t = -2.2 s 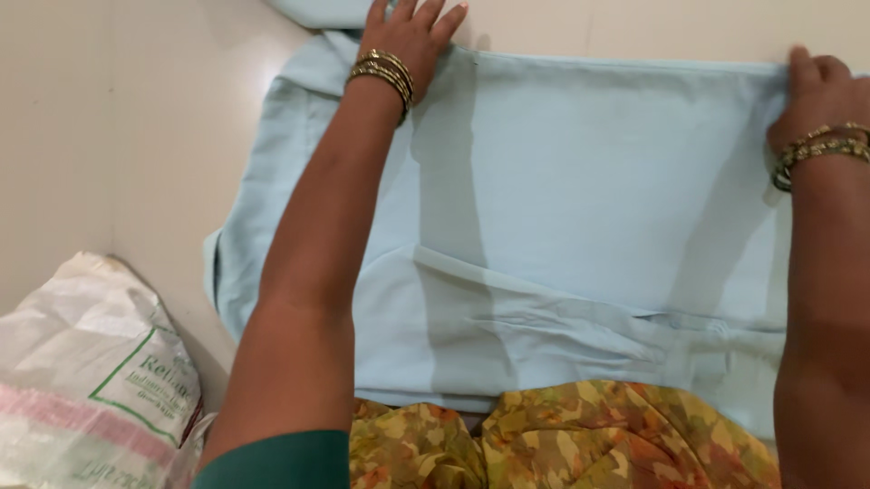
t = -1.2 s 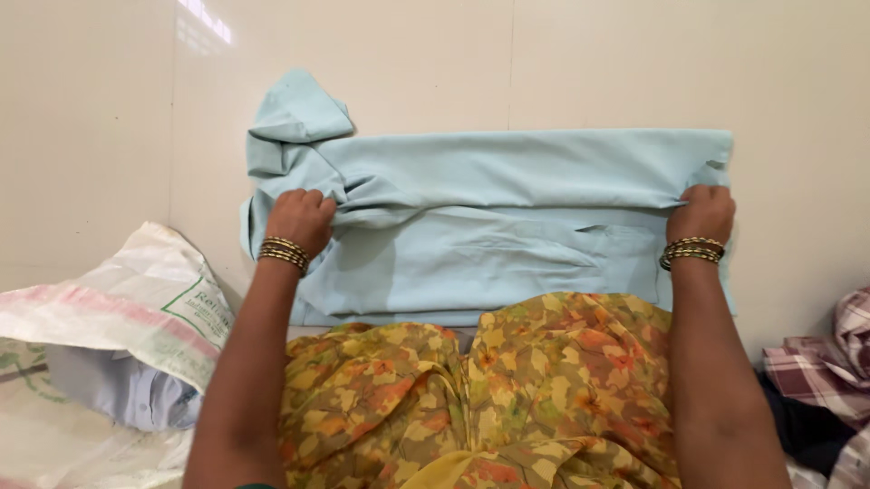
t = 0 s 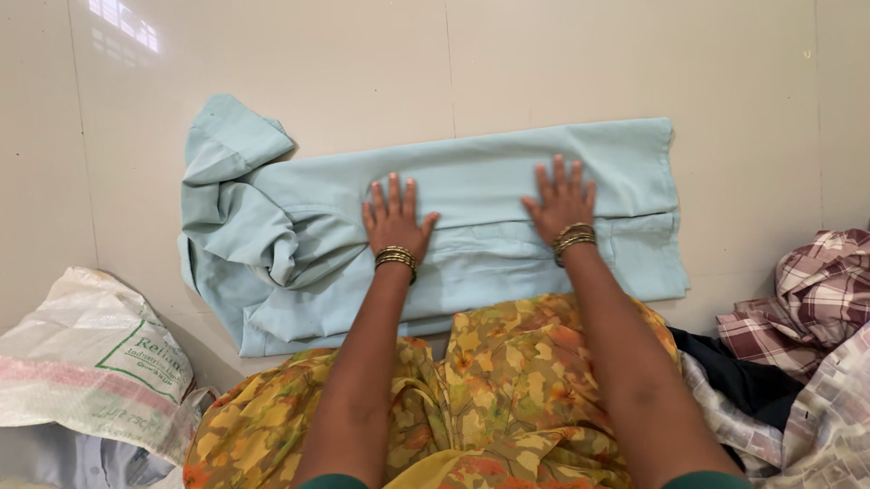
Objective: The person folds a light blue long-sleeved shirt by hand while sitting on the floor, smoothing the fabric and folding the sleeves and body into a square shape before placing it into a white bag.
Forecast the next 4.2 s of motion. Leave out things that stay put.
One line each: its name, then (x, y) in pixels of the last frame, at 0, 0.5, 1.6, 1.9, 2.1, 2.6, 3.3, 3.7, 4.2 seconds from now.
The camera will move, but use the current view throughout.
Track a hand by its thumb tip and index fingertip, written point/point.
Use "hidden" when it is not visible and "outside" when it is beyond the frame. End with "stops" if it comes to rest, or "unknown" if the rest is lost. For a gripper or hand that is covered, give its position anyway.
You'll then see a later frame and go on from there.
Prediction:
left hand: (437, 212)/(410, 178) (461, 186)/(453, 151) (511, 186)/(498, 144) (491, 185)/(472, 144) (469, 188)/(446, 150) (495, 226)/(481, 189) (492, 225)/(476, 192) (392, 206)/(350, 184) (407, 201)/(384, 165)
right hand: (525, 198)/(541, 163) (464, 183)/(462, 152) (538, 164)/(557, 125) (602, 152)/(633, 118) (630, 158)/(667, 131) (518, 212)/(532, 177) (492, 226)/(489, 195) (530, 193)/(559, 160) (431, 189)/(436, 151)

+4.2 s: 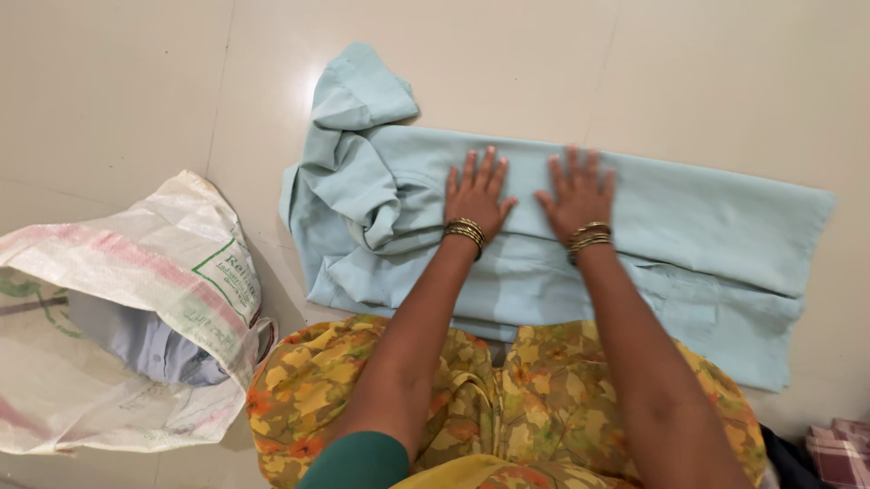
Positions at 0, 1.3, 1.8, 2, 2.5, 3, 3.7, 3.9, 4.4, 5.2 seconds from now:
light blue long-sleeved shirt: (544, 242) (515, 239) (519, 236) (509, 260) (553, 316) (519, 395) (520, 436) (514, 429) (510, 331) (549, 253)
left hand: (513, 199)/(502, 158) (379, 156)/(361, 134) (273, 132)/(269, 120) (280, 124)/(268, 102) (458, 340)/(490, 320) outside/(513, 432) outside outside (625, 396)/(608, 386) (581, 275)/(585, 282)
right hand: (538, 194)/(555, 158) (454, 197)/(455, 165) (455, 196)/(457, 164) (458, 191)/(465, 165) (561, 327)/(531, 289) (520, 438)/(525, 396) outside/(506, 477) outside/(500, 480) (641, 339)/(632, 330) (593, 276)/(593, 272)

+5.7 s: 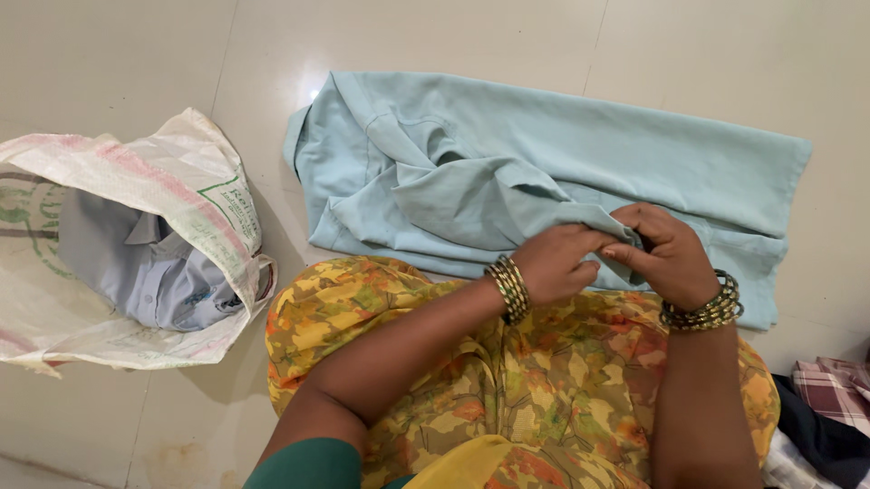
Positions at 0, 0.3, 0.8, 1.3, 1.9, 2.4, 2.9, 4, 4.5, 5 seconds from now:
light blue long-sleeved shirt: (541, 187) (541, 187) (528, 209) (518, 216) (497, 223) (506, 223) (501, 224) (540, 189) (552, 180) (553, 176)
left hand: (599, 262)/(615, 240) (586, 277)/(581, 216) (568, 330)/(567, 331) (609, 475)/(610, 424) (584, 463)/(603, 484) outside (419, 187)/(403, 159) (414, 195)/(426, 172) (392, 104)/(386, 104) (374, 43)/(362, 43)
right hand: (606, 252)/(605, 226) (622, 248)/(614, 241) (728, 300)/(734, 284) (690, 373)/(693, 347) (729, 466)/(731, 424) outside/(691, 478) (718, 478)/(725, 446) (828, 232)/(859, 217) (799, 180)/(828, 171) (756, 184)/(789, 178)

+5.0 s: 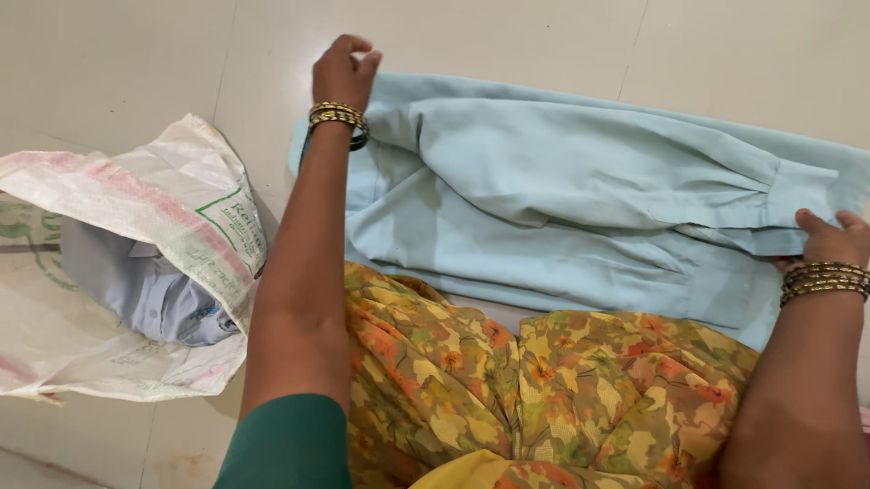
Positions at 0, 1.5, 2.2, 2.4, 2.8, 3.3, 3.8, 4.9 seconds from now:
left hand: (379, 61)/(366, 61) (534, 199)/(542, 186) (534, 205)/(523, 202) (547, 185)/(548, 177) (459, 140)/(433, 98) (372, 91)/(354, 91) (345, 73)/(341, 59) (520, 162)/(496, 114)
right hand: (800, 216)/(840, 210) (762, 219)/(780, 203) (765, 238)/(774, 221) (699, 202)/(712, 183) (654, 204)/(676, 171) (656, 201)/(680, 170) (658, 204)/(682, 172) (652, 192)/(691, 168)

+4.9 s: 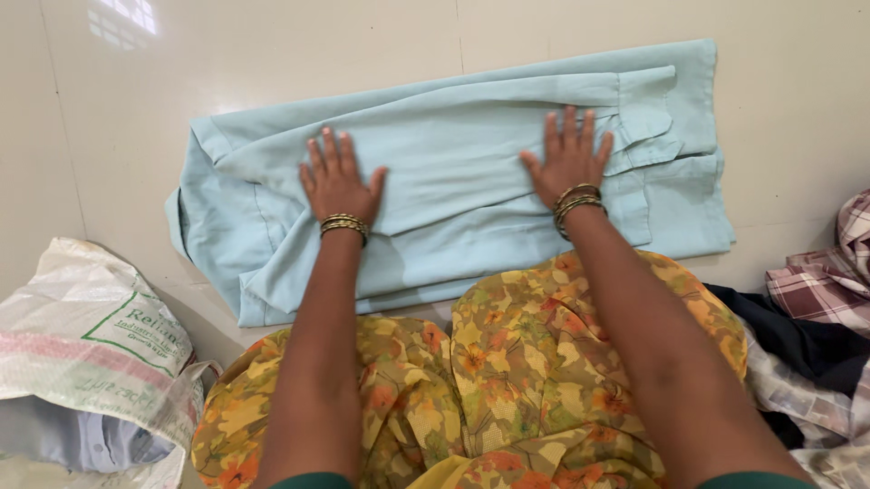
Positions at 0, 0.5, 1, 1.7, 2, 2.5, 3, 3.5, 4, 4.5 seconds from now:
left hand: (388, 169)/(345, 132) (457, 142)/(425, 100) (399, 140)/(359, 103) (354, 172)/(307, 145) (410, 169)/(377, 131) (338, 176)/(294, 147) (361, 171)/(330, 138) (309, 141)/(292, 106) (269, 132)/(223, 106) (381, 128)/(353, 88)
right hand: (522, 151)/(550, 114) (442, 145)/(443, 98) (590, 97)/(632, 59) (527, 141)/(549, 104) (424, 166)/(421, 131) (438, 162)/(453, 119) (358, 181)/(350, 146) (341, 153)/(332, 118) (358, 124)/(362, 78) (408, 124)/(418, 79)

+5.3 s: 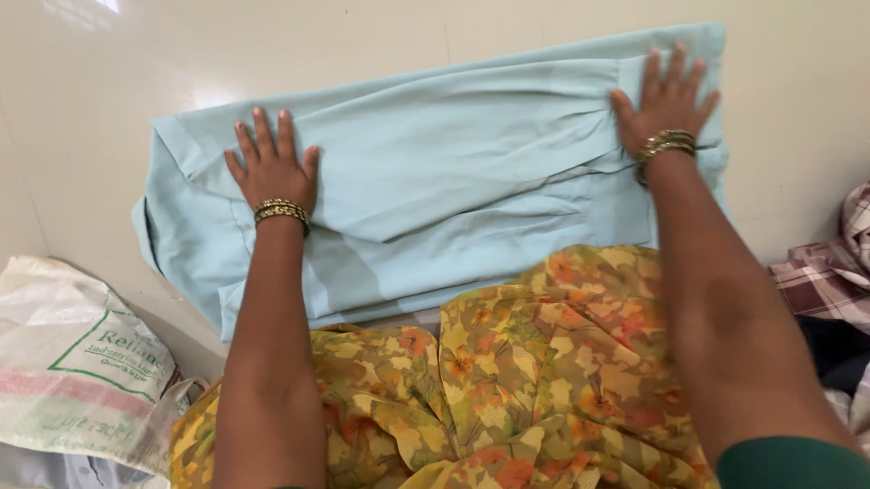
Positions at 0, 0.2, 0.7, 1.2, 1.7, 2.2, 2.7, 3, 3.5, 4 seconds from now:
light blue long-sleeved shirt: (442, 183) (442, 183) (434, 172) (430, 174) (432, 176) (430, 169) (427, 174) (428, 178) (352, 182) (353, 178)
left hand: (320, 148)/(285, 111) (368, 156)/(335, 109) (458, 215)/(445, 167) (453, 214)/(443, 174) (417, 204)/(420, 201) (459, 240)/(441, 190) (458, 240)/(441, 190) (460, 225)/(441, 191) (352, 162)/(395, 150) (394, 171)/(397, 158)
right hand: (618, 92)/(658, 50) (664, 113)/(702, 76) (672, 122)/(719, 130) (612, 201)/(642, 209) (625, 191)/(644, 192) (672, 127)/(733, 128) (642, 139)/(690, 143) (627, 149)/(654, 143) (473, 142)/(490, 110) (488, 207)/(504, 179)

